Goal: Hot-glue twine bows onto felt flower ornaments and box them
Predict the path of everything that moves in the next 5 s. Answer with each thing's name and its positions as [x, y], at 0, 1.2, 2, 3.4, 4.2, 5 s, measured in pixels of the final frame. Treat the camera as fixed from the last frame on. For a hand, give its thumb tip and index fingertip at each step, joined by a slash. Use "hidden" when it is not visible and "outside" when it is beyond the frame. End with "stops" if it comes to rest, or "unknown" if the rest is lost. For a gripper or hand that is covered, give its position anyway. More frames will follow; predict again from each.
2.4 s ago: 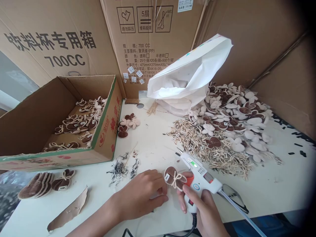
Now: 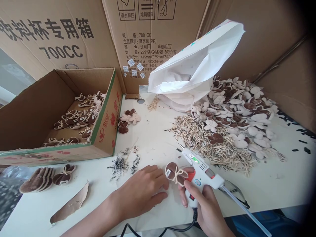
right hand: [188, 175]/[182, 180] [189, 175]/[182, 177] [185, 176]/[182, 173] stops

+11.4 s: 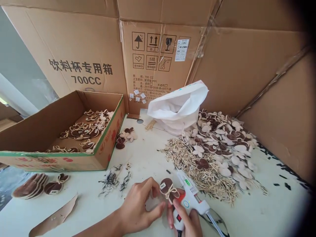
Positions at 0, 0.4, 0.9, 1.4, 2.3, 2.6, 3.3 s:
brown felt ornament with bow and label: [169, 190] [168, 191] [170, 191] [169, 189] [156, 177] [154, 173] [147, 163]
left hand: [162, 203]/[156, 198] [170, 207]/[164, 204] [155, 179]/[153, 190] [151, 174]/[152, 185] [152, 174]/[150, 187] [152, 171]/[152, 178] [146, 167]/[144, 182]
right hand: [175, 197]/[177, 209] [174, 196]/[176, 205] [173, 196]/[174, 196] [177, 193]/[175, 198] [176, 194]/[174, 193] unknown

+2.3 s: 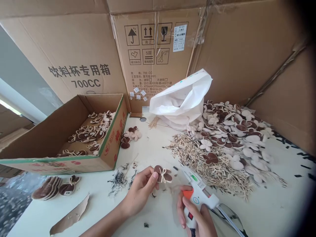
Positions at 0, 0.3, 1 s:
brown felt ornament with bow and label: [162, 174] [160, 171] [152, 161]
left hand: [157, 172]/[157, 185] [158, 169]/[158, 176] [151, 165]/[151, 180]

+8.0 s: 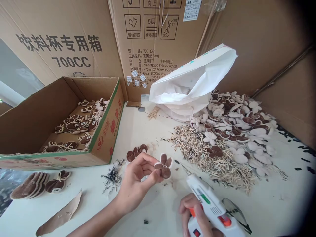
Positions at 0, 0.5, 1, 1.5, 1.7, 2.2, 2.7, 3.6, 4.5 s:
plain brown felt ornament: [163, 167] [173, 207] [176, 210] stops
left hand: [161, 168]/[158, 166] [167, 195]/[168, 194] [169, 181]/[169, 186] [178, 195]/[181, 199] [179, 198]/[182, 199] [176, 197]/[181, 197] [172, 191]/[178, 197] [163, 172]/[165, 175] [181, 201]/[185, 195]

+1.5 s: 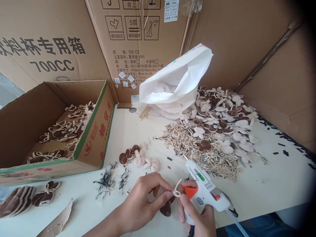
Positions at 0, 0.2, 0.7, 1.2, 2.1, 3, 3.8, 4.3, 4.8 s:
left hand: [170, 191]/[173, 195] [171, 195]/[174, 195] [169, 194]/[172, 193] [164, 188]/[170, 193] [155, 171]/[156, 173] [173, 197]/[177, 191] [169, 195]/[167, 197] [150, 169]/[147, 175] [164, 192]/[170, 194]

